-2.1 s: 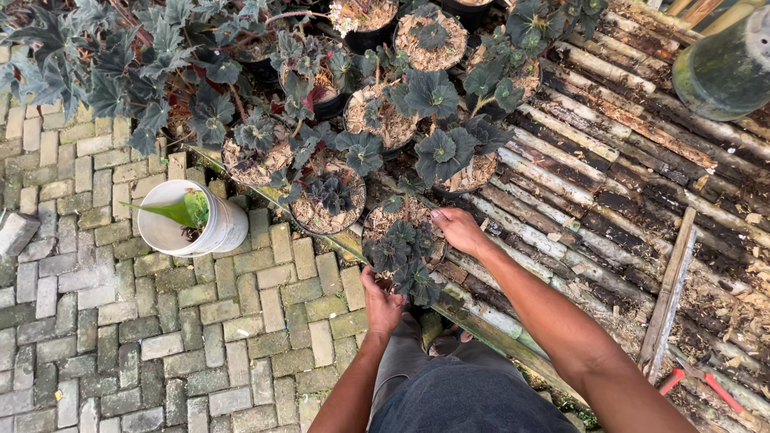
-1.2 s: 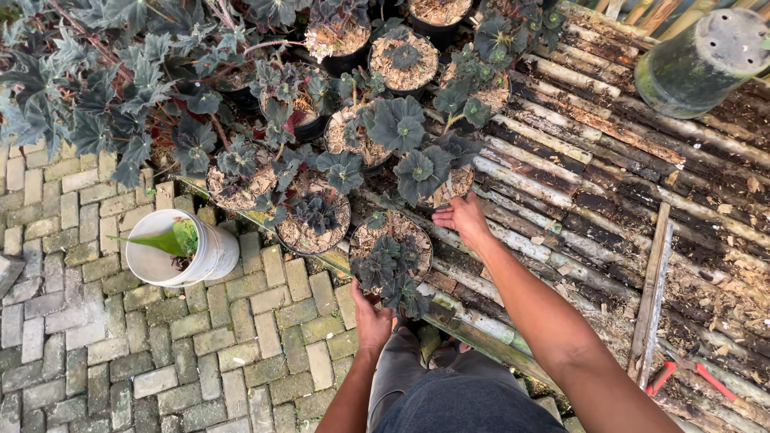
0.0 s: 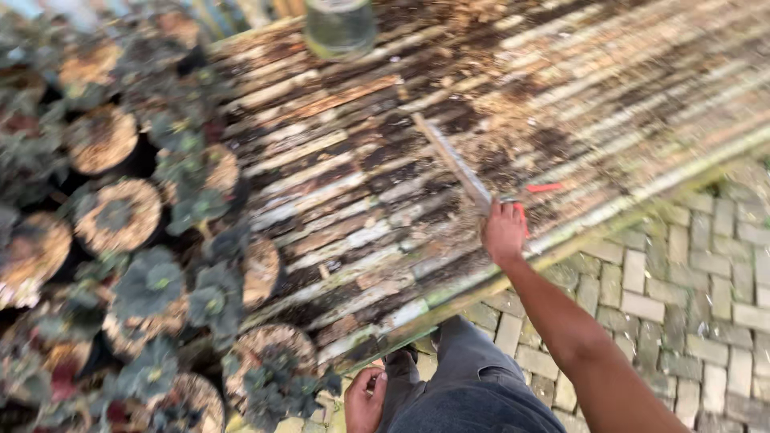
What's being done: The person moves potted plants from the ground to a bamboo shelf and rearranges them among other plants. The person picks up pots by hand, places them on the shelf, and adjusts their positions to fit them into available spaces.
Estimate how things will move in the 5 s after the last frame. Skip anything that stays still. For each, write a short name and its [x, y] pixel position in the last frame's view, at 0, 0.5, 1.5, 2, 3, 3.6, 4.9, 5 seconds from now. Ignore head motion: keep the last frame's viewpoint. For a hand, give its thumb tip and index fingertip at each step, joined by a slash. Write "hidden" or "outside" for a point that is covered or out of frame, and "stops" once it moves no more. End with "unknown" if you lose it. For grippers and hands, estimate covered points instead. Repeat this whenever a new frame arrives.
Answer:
pair of wooden slats: [455, 165] [473, 169] [735, 86] [735, 86] hidden hidden hidden hidden
left hand: [382, 377]/[379, 375] [437, 307]/[433, 303] [522, 261]/[519, 258] [673, 286]/[697, 307] outside outside outside unknown
right hand: [483, 224]/[490, 206] [508, 224]/[506, 222] [601, 228]/[596, 228] [707, 333]/[756, 303] outside outside outside outside

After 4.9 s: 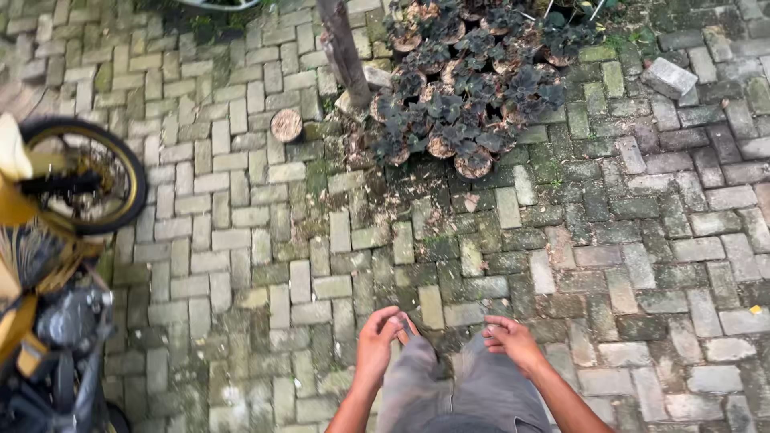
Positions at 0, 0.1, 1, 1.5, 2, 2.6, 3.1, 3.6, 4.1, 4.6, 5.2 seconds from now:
black pot with sparse small begonia: hidden hidden [383, 103] [383, 103] [383, 103] [383, 103] [383, 106] [374, 108] [432, 115] [619, 311] outside
potted begonia with one large leaf and dark cluster: hidden hidden [410, 107] [410, 107] [410, 107] [410, 107] [414, 118] [394, 135] [425, 163] [547, 344] outside
bushy potted begonia with green rosette leaves: hidden hidden [391, 129] [398, 149] [427, 169] [433, 164] [433, 174] [425, 181] [434, 241] outside outside
potted begonia with a red leaf: hidden hidden [439, 129] [439, 129] [439, 129] [439, 129] [442, 135] [446, 143] [499, 215] outside outside
potted begonia with long-stemmed dark leaves: hidden hidden [465, 146] [465, 146] [465, 146] [465, 146] [469, 150] [468, 165] [508, 265] outside outside
left hand: [395, 319]/[397, 310] [391, 266]/[393, 259] [405, 146]/[408, 145] [420, 142]/[427, 135] [424, 158]/[433, 152] [394, 113]/[393, 118] [398, 123]/[396, 125] [376, 128]/[373, 129] [415, 140]/[410, 141] [574, 312]/[569, 303] outside
right hand: [493, 327]/[486, 319] [474, 299]/[469, 293] [404, 172]/[408, 166] [402, 166]/[406, 162] [444, 167]/[439, 160] [452, 161]/[450, 153] [455, 172]/[452, 165] [444, 189]/[444, 179] [458, 274]/[467, 257] outside outside

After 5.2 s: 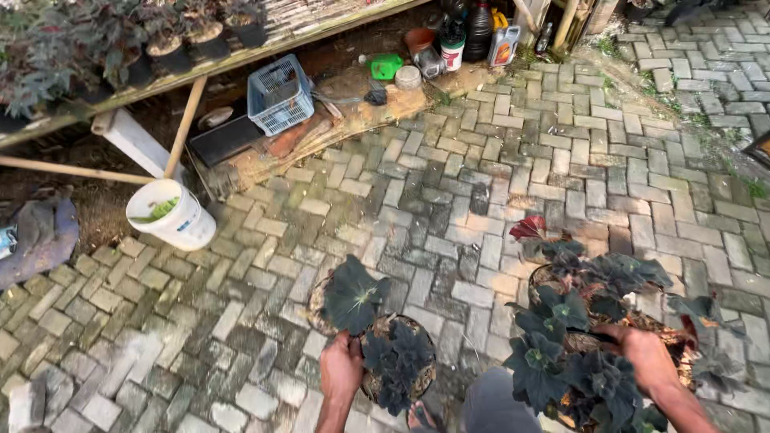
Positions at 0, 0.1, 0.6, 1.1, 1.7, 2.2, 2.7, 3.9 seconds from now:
black pot with sparse small begonia: [339, 303] [345, 251] [331, 101] [293, 27] outside outside outside outside
potted begonia with one large leaf and dark cluster: [398, 360] [396, 309] [373, 143] [325, 60] [317, 8] outside outside outside
bushy potted begonia with green rosette leaves: [580, 382] [566, 327] [477, 122] [400, 38] outside outside outside outside
potted begonia with a red leaf: [563, 283] [546, 236] [450, 61] outside outside outside outside outside
potted begonia with long-stemmed dark leaves: [652, 340] [628, 275] [501, 57] outside outside outside outside outside
left hand: [356, 339]/[352, 339] [357, 287]/[354, 286] [342, 125]/[340, 125] [299, 44]/[296, 43] outside outside outside outside
right hand: [602, 346]/[598, 328] [582, 297]/[580, 282] [483, 99]/[478, 91] [403, 16]/[399, 12] outside outside outside outside

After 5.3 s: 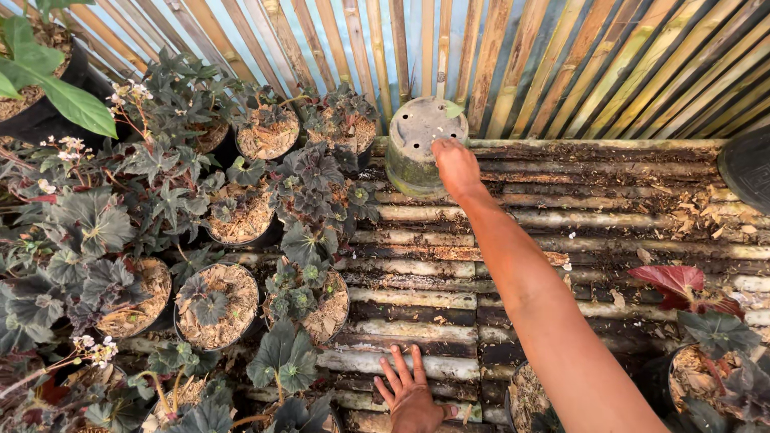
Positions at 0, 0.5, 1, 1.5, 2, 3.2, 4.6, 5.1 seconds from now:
black pot with sparse small begonia: [538, 397] [538, 397] [538, 397] [538, 397] [538, 397] [538, 397] [416, 233] [407, 219]
left hand: [456, 411]/[409, 346] [458, 412]/[410, 346] [458, 413]/[409, 348] [458, 412]/[410, 347] [458, 409]/[412, 342] [458, 412]/[412, 347] [401, 260]/[390, 248] [394, 246]/[380, 238]
right hand: [445, 158]/[441, 152] [448, 160]/[441, 155] [451, 158]/[439, 150] [445, 157]/[436, 151] [524, 242]/[521, 236] outside outside outside

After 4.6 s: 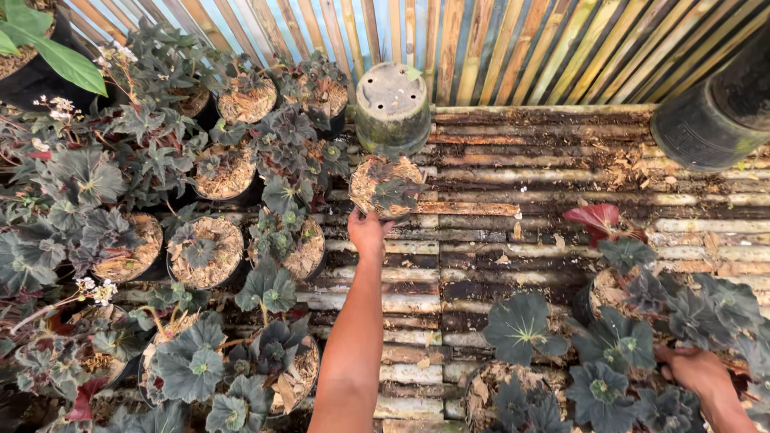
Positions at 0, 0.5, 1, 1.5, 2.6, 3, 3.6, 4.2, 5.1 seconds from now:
black pot with sparse small begonia: [386, 186] [379, 175] stops
potted begonia with one large leaf and dark cluster: [517, 401] [517, 401] [517, 401] [517, 401] [516, 411] [458, 393] [374, 252] stops
bushy potted begonia with green rosette leaves: [638, 391] [641, 391] [637, 392] [639, 393] [636, 403] [641, 406] [640, 401] [642, 411] [609, 395]
potted begonia with long-stemmed dark leaves: [716, 337] [717, 337] [718, 339] [719, 342] [727, 352] [722, 346] [716, 347] [714, 369] [714, 369]
left hand: [373, 210]/[363, 201] [367, 199]/[355, 194] [363, 196]/[347, 194] [366, 197]/[356, 190] [472, 413]/[477, 370] [416, 400]/[417, 360] [351, 276]/[344, 253] [350, 275]/[349, 257] outside
right hand: [650, 341]/[656, 357] [658, 349]/[654, 352] [654, 348]/[657, 358] [656, 347]/[653, 350] [647, 345]/[659, 365] [661, 345]/[662, 357] [670, 349]/[687, 358] [701, 348]/[712, 344] outside/[653, 430]

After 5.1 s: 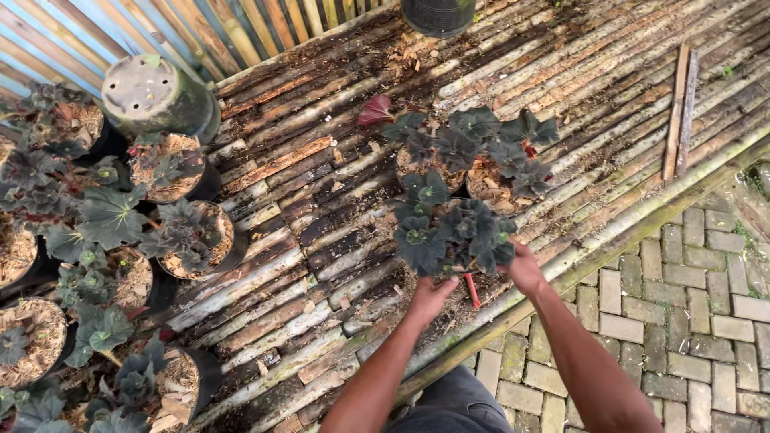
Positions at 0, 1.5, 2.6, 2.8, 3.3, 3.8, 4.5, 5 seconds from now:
bushy potted begonia with green rosette leaves: [455, 238] [349, 389] outside outside outside outside outside outside
potted begonia with long-stemmed dark leaves: [503, 183] [443, 282] [242, 321] [242, 320] [242, 320] [244, 321] [243, 328] [243, 328]
left hand: [455, 281]/[456, 279] outside/[348, 429] outside outside outside outside outside outside
right hand: [499, 250]/[489, 244] [479, 291]/[472, 298] [287, 329]/[293, 314] [320, 359]/[321, 351] [320, 371]/[321, 361] [282, 316]/[289, 285] [295, 333]/[299, 309] [447, 280]/[443, 270]

